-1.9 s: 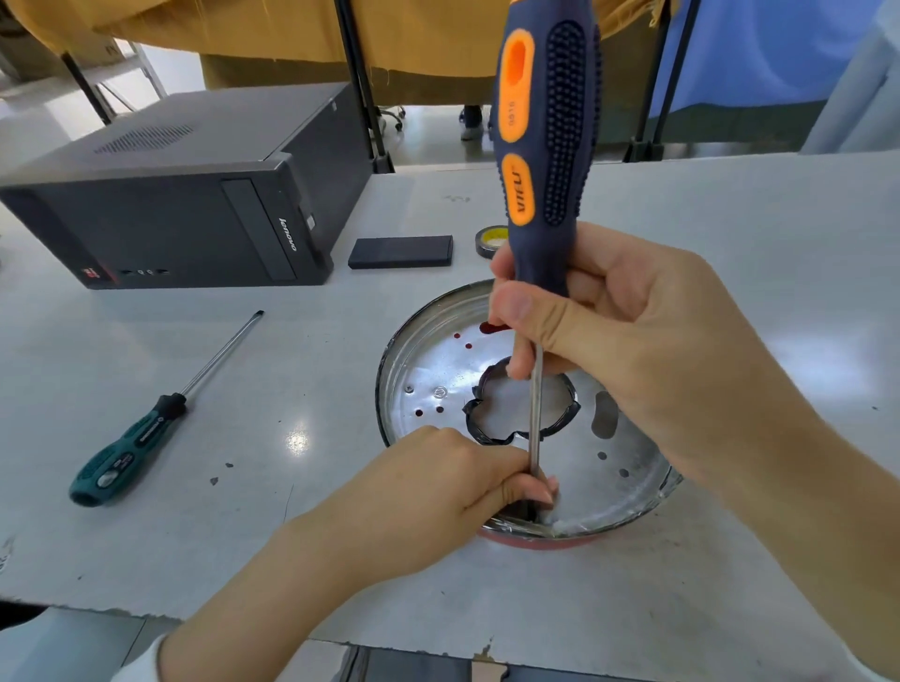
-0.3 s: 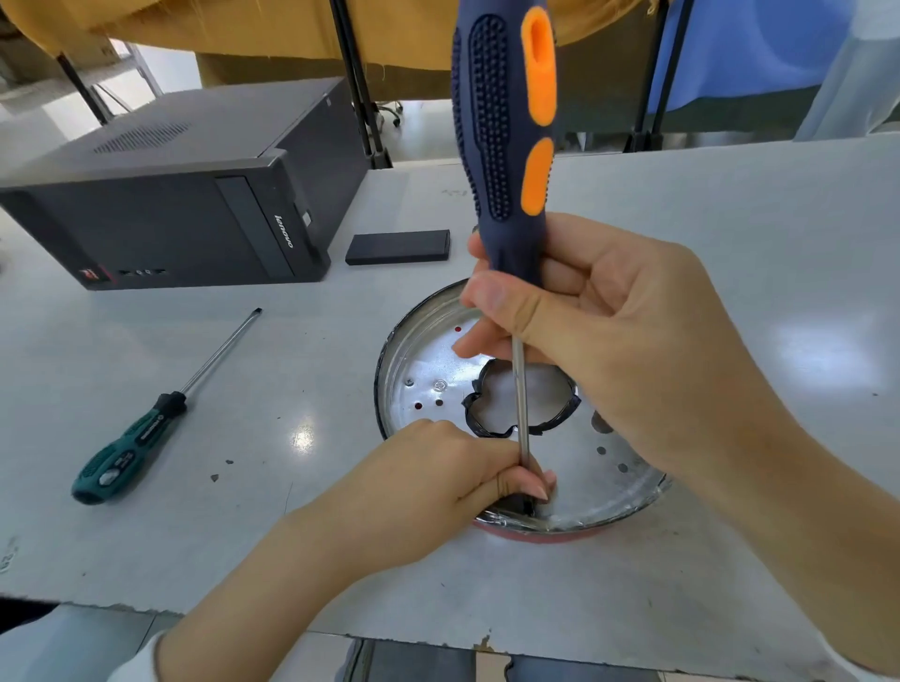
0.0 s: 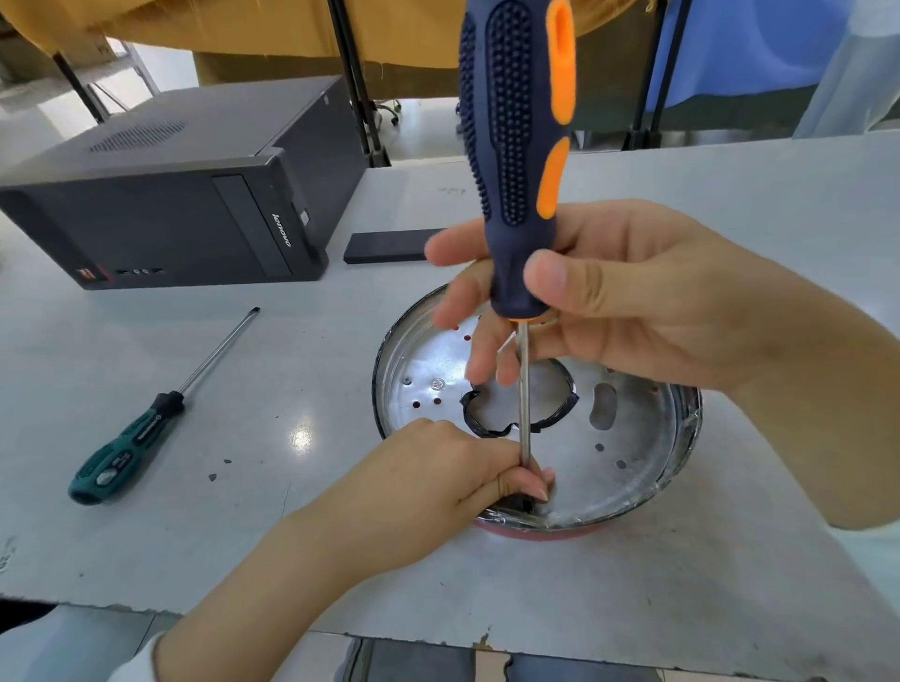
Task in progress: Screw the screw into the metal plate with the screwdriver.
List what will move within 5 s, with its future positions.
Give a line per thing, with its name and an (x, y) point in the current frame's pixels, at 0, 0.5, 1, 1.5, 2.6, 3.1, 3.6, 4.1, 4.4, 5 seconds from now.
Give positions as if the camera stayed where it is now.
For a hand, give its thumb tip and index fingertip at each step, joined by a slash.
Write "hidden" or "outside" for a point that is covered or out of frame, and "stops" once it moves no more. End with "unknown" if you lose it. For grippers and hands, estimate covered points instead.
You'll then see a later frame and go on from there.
navy and orange screwdriver: (519, 225) (538, 237) (520, 245) (540, 245) (514, 249) (535, 234) (550, 239) (544, 238) (537, 238) (558, 239)
left hand: (541, 469)/(541, 490) (523, 469)/(535, 489) (521, 472)/(533, 489) (526, 476)/(537, 491) stops
right hand: (520, 276)/(439, 265) (500, 297)/(483, 264) (529, 299)/(469, 277) (527, 310)/(433, 281) (521, 313)/(451, 285) (527, 306)/(476, 245) (526, 291)/(497, 272) (493, 288)/(478, 269) (537, 301)/(464, 274) (516, 287)/(509, 260)

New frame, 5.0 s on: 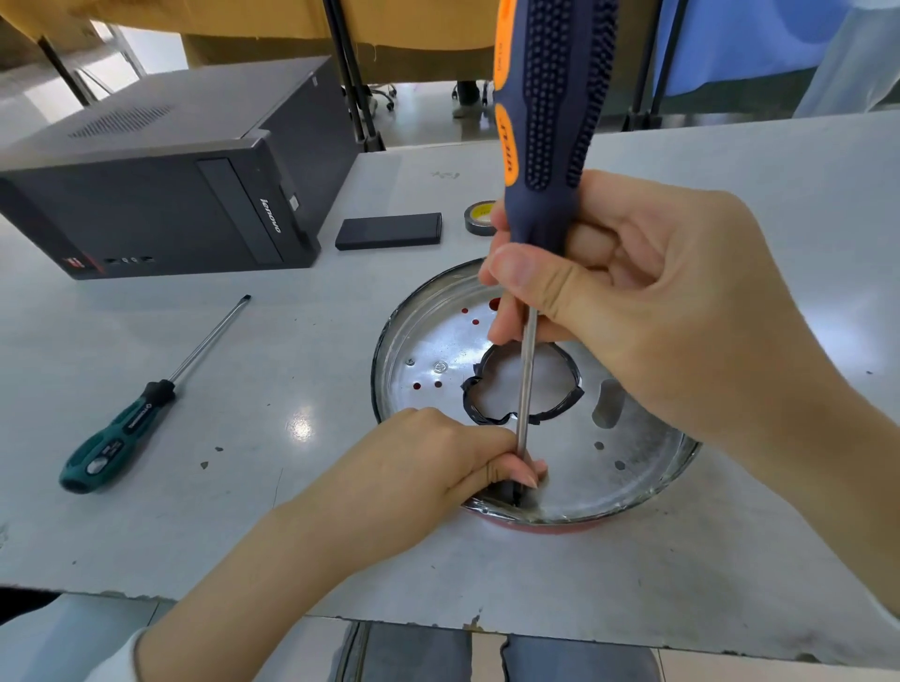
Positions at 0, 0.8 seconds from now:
navy and orange screwdriver: (541, 211) (689, 95)
left hand: (514, 462)/(522, 477) (495, 530)/(500, 436)
right hand: (499, 262)/(491, 234) (609, 140)/(594, 153)

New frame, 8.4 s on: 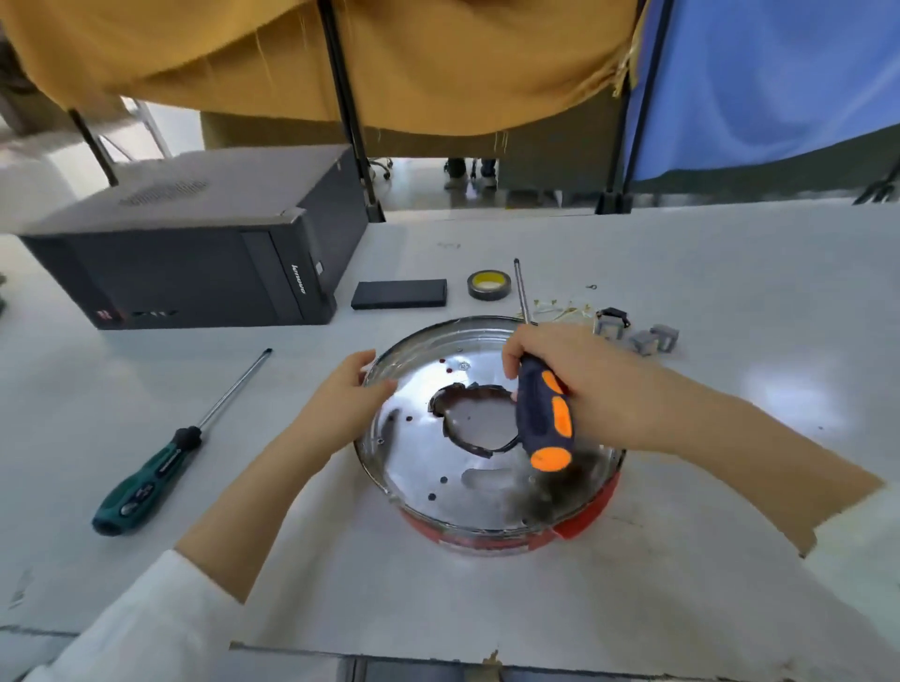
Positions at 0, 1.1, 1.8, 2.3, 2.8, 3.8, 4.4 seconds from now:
navy and orange screwdriver: (539, 387) (553, 428) (514, 431) (500, 368) (550, 411) (479, 421) (458, 435)
round metal plate with red base: (491, 429) (583, 468) (543, 462) (498, 474) stops
small silver screw: hidden (466, 353) (452, 366) (434, 384) hidden hidden hidden
left hand: (394, 380)/(386, 354) (457, 334)/(452, 326) (435, 327)/(435, 332) (430, 362)/(431, 366) (474, 400)/(471, 382) (446, 404)/(439, 396) (489, 438)/(466, 384)
right hand: (529, 388)/(515, 389) (560, 427)/(531, 408) (527, 443)/(503, 413) (455, 378)/(438, 379) (505, 485)/(505, 485) (521, 398)/(512, 397) (483, 449)/(474, 435)

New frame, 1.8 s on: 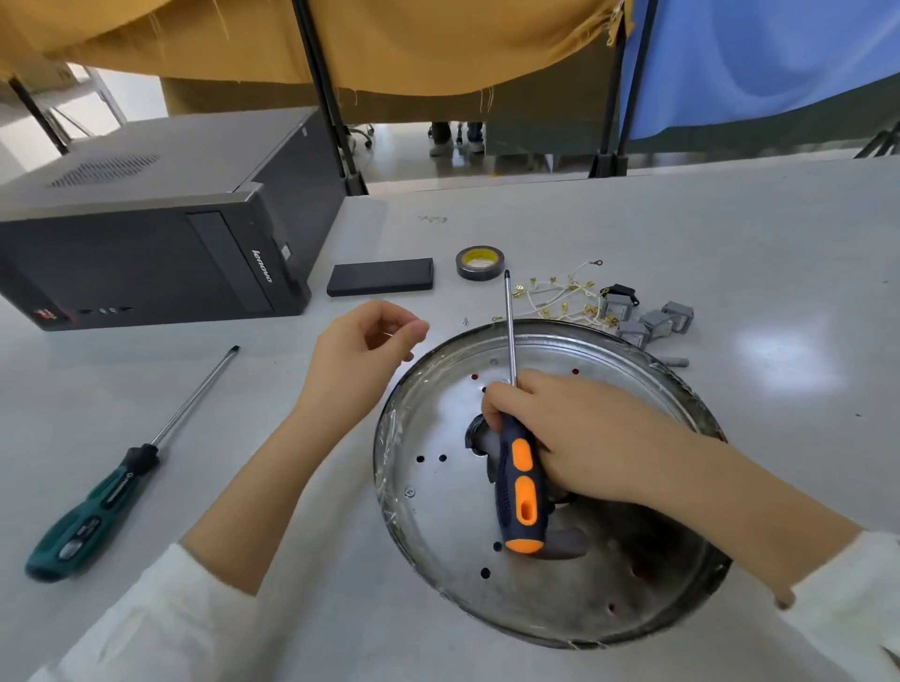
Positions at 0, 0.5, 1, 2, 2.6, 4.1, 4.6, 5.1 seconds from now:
navy and orange screwdriver: (516, 443) (498, 381) (563, 435) (475, 435) (450, 461) stops
round metal plate with red base: (551, 478) (501, 509) stops
small silver screw: (441, 370) (417, 403) hidden hidden hidden (547, 672) outside (545, 675)
left hand: (420, 322)/(420, 328) (412, 376)/(414, 378) (468, 424)/(463, 400) (433, 428)/(424, 420) (489, 478)/(458, 401) (526, 590)/(536, 566) (529, 594)/(534, 576) (530, 595)/(529, 572)
right hand: (532, 454)/(503, 425) (443, 393)/(422, 398) (510, 526)/(510, 526) (524, 405)/(514, 408) (481, 482)/(470, 467) (516, 627)/(508, 598) (515, 650)/(547, 636) (536, 648)/(539, 613)

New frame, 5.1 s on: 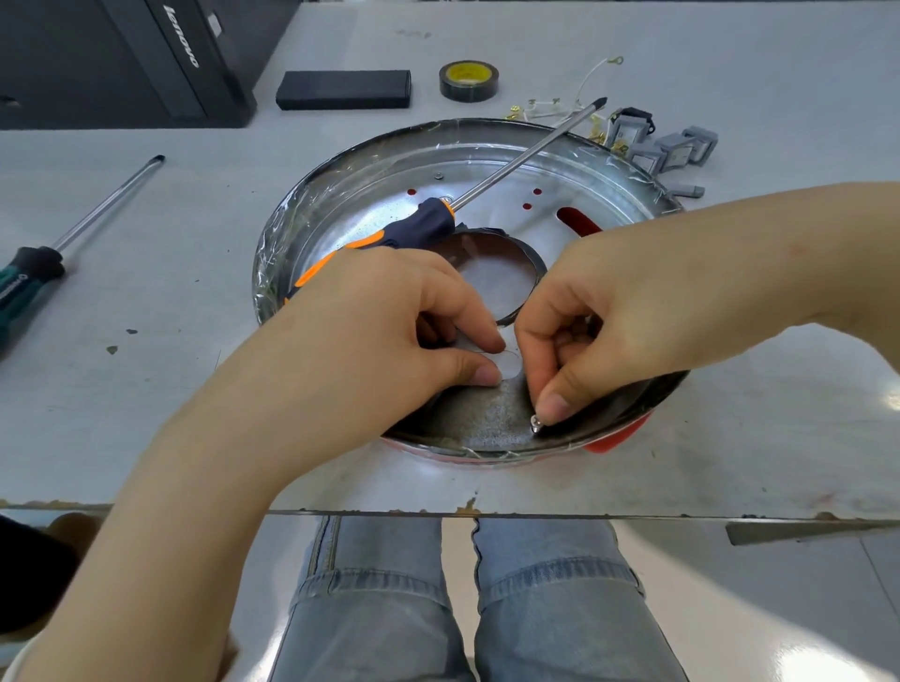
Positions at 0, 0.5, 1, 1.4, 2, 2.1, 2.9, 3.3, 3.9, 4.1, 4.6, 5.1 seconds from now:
navy and orange screwdriver: (425, 222) (421, 230) outside outside outside outside outside outside outside outside hidden outside
small silver screw: (536, 423) (528, 325) (528, 325) (528, 325) (528, 325) (528, 325) (528, 325) (537, 305) (534, 308) (533, 310) hidden hidden
left hand: (514, 379)/(514, 355) (497, 342)/(507, 345) (485, 318)/(506, 314) (481, 272)/(507, 245) (497, 307)/(535, 301) (487, 306)/(529, 307) (516, 327)/(543, 308) (520, 330)/(541, 316) (515, 326)/(538, 314) (517, 327)/(539, 311) (538, 280)/(555, 295) (555, 284)/(590, 254)
right hand: (518, 427)/(523, 401) (444, 249)/(389, 192) outside outside outside outside outside outside outside outside outside outside

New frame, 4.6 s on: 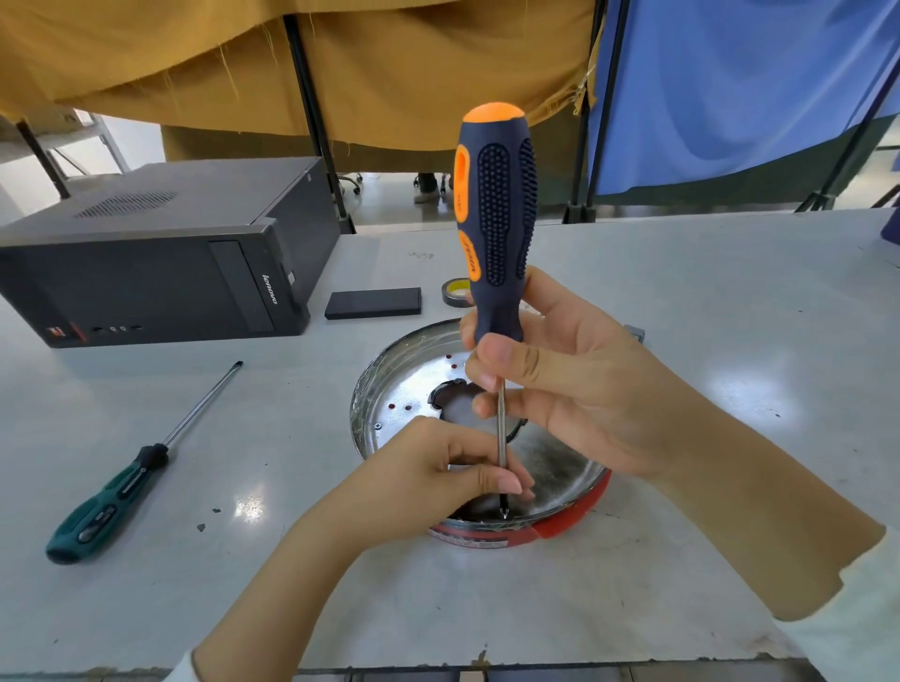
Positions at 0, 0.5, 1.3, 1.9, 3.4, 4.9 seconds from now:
small silver screw: (505, 515) (508, 521) (502, 520) (504, 530) (541, 550) (515, 554)
left hand: (514, 473)/(527, 483) (524, 479)/(541, 463) (522, 465)/(540, 476) (518, 455)/(541, 455) (513, 491)/(521, 480) (521, 485)/(541, 491)
right hand: (481, 349)/(454, 298) (479, 371)/(471, 285) (485, 326)/(442, 288) (496, 323)/(445, 281) (499, 329)/(469, 286) (455, 312)/(455, 276)

